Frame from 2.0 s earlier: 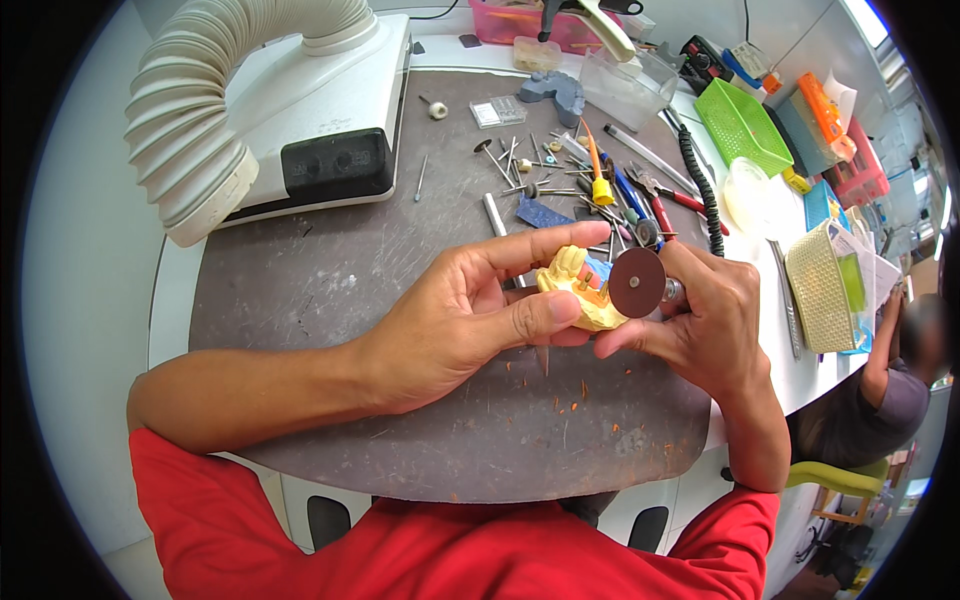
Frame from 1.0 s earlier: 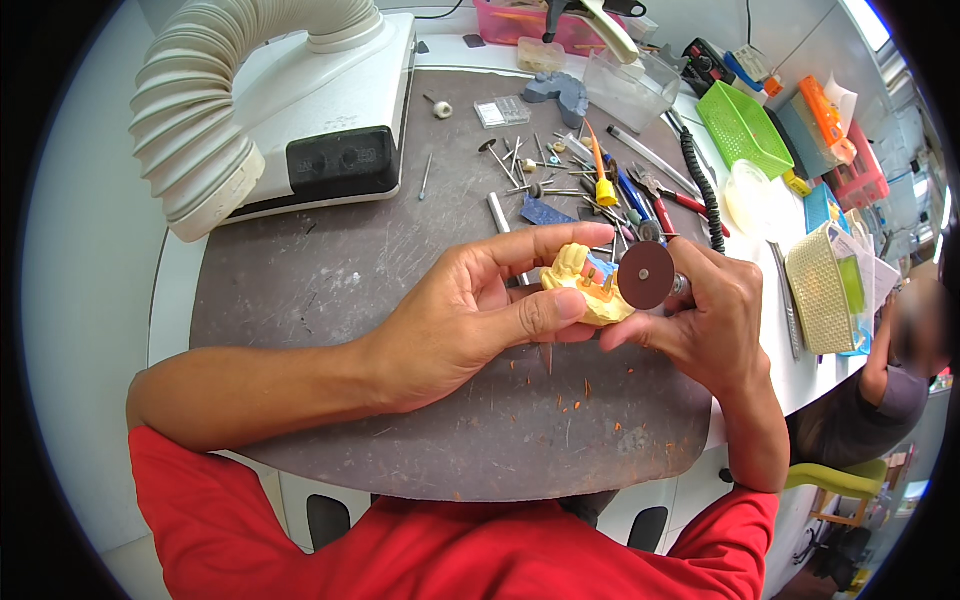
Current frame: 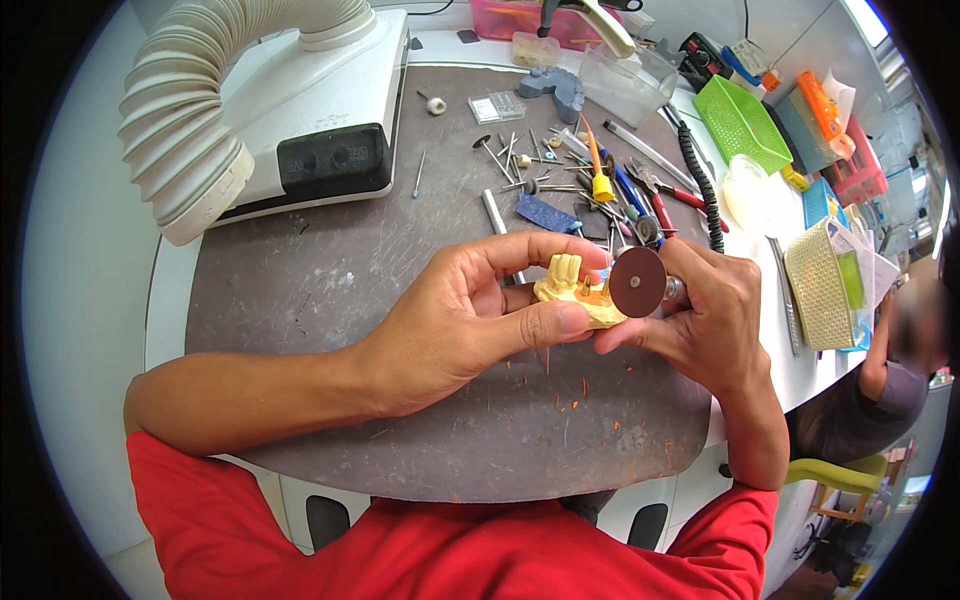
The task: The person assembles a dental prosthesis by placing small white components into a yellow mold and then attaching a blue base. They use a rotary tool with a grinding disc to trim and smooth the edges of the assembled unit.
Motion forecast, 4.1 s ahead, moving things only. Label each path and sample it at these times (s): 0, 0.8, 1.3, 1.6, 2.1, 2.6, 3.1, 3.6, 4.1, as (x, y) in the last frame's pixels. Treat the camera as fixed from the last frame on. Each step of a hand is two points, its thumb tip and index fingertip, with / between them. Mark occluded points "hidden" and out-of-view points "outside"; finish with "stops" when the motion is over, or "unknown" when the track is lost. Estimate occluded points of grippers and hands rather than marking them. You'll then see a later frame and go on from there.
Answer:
left hand: (584, 315)/(603, 263) (577, 301)/(598, 237) (572, 292)/(578, 250) unknown

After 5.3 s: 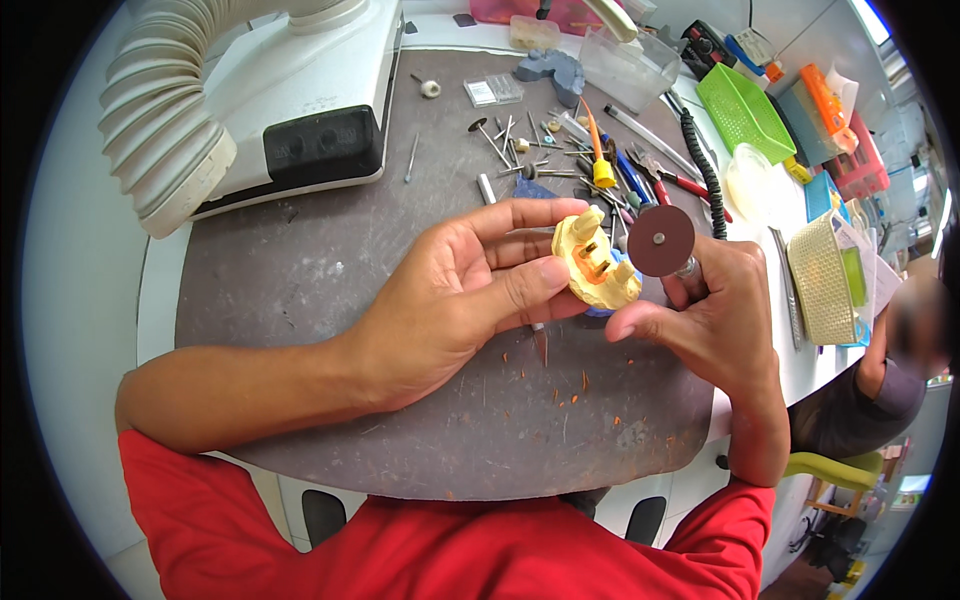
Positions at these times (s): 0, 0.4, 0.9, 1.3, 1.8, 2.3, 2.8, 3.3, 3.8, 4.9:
left hand: (570, 268)/(584, 213) (566, 275)/(577, 200) (572, 287)/(573, 205) (571, 295)/(571, 220) (572, 293)/(578, 223) (574, 292)/(576, 225) (576, 281)/(581, 220) stops
right hand: (595, 334)/(653, 280) (604, 315)/(663, 269) (601, 329)/(661, 275) (599, 334)/(653, 280) (591, 336)/(663, 290) (592, 340)/(663, 290) stops

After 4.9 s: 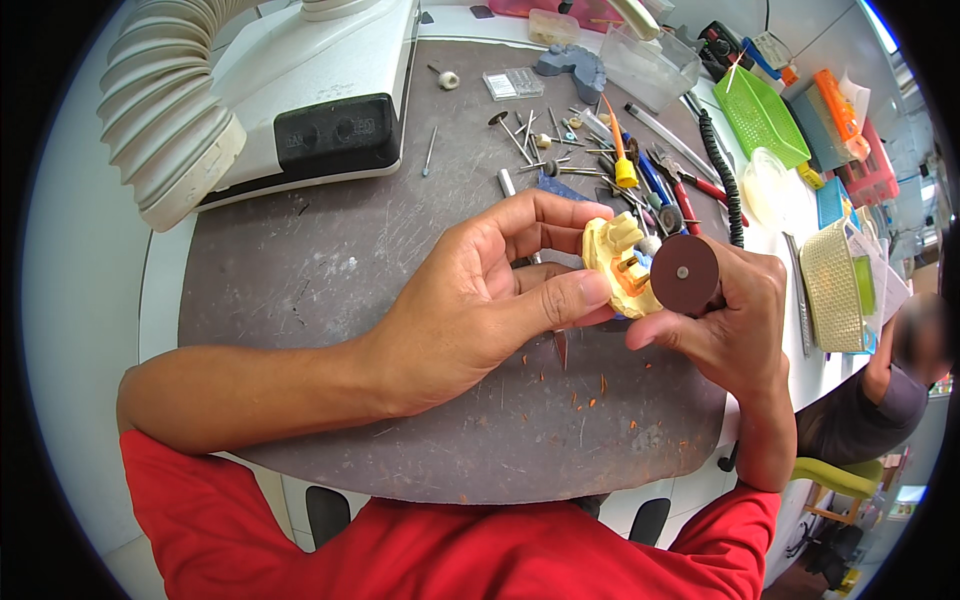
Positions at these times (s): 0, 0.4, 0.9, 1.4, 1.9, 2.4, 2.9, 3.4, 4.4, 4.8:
yellow dental model: (618, 265) (618, 265) (617, 266) (617, 267) (615, 266) (616, 266) (623, 274) (622, 276) (610, 275) (601, 257)
left hand: (601, 281)/(609, 217) (602, 285)/(605, 217) (597, 292)/(595, 221) (600, 295)/(598, 222) (605, 303)/(597, 219) (611, 304)/(597, 218) (601, 251)/(625, 226) (604, 256)/(628, 228) (587, 252)/(610, 225) (589, 266)/(587, 196)
right hand: (614, 348)/(680, 287) (614, 347)/(680, 287) (615, 345)/(681, 285) (614, 347)/(681, 287) (617, 342)/(683, 284) (616, 343)/(681, 286) (617, 357)/(684, 287) (611, 358)/(686, 293) (619, 350)/(678, 280) (627, 314)/(679, 267)

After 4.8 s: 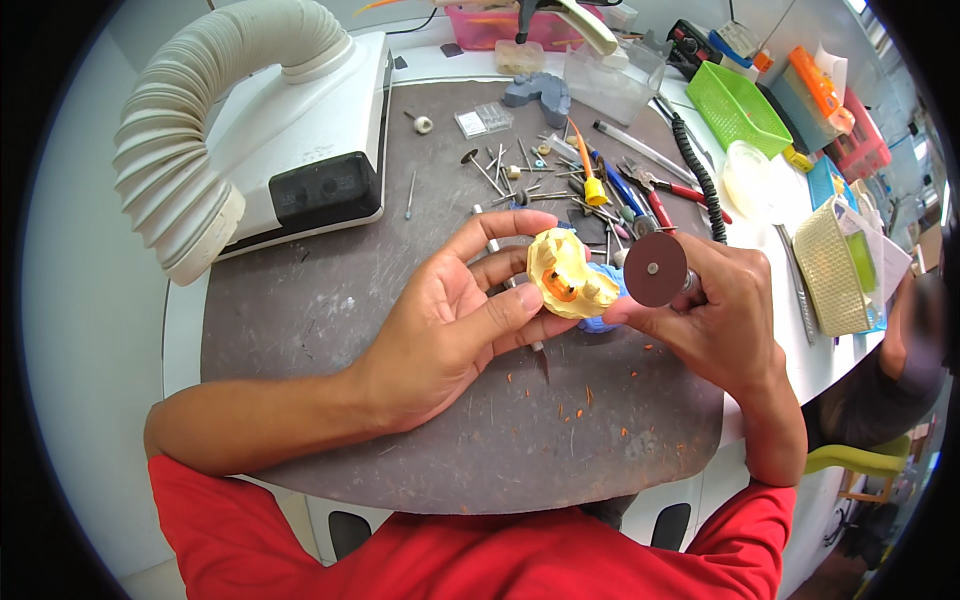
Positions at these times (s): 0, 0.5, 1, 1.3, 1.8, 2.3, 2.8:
yellow dental model: (569, 276) (565, 285) (575, 284) (568, 293) (570, 286) (560, 279) (535, 261)
rotary tool with grinding disc: (681, 282) (679, 293) (673, 303) (675, 296) (677, 290) (708, 249) (711, 229)
left hand: (551, 286)/(555, 220) (561, 329)/(547, 231) (567, 337)/(571, 229) (566, 346)/(555, 239) (562, 330)/(553, 237) (555, 314)/(542, 236) (501, 224)/(530, 205)
right hand: (611, 326)/(658, 275) (601, 347)/(667, 293) (607, 326)/(669, 303) (611, 315)/(667, 297) (613, 306)/(670, 293) (638, 264)/(686, 251) (707, 224)/(708, 179)

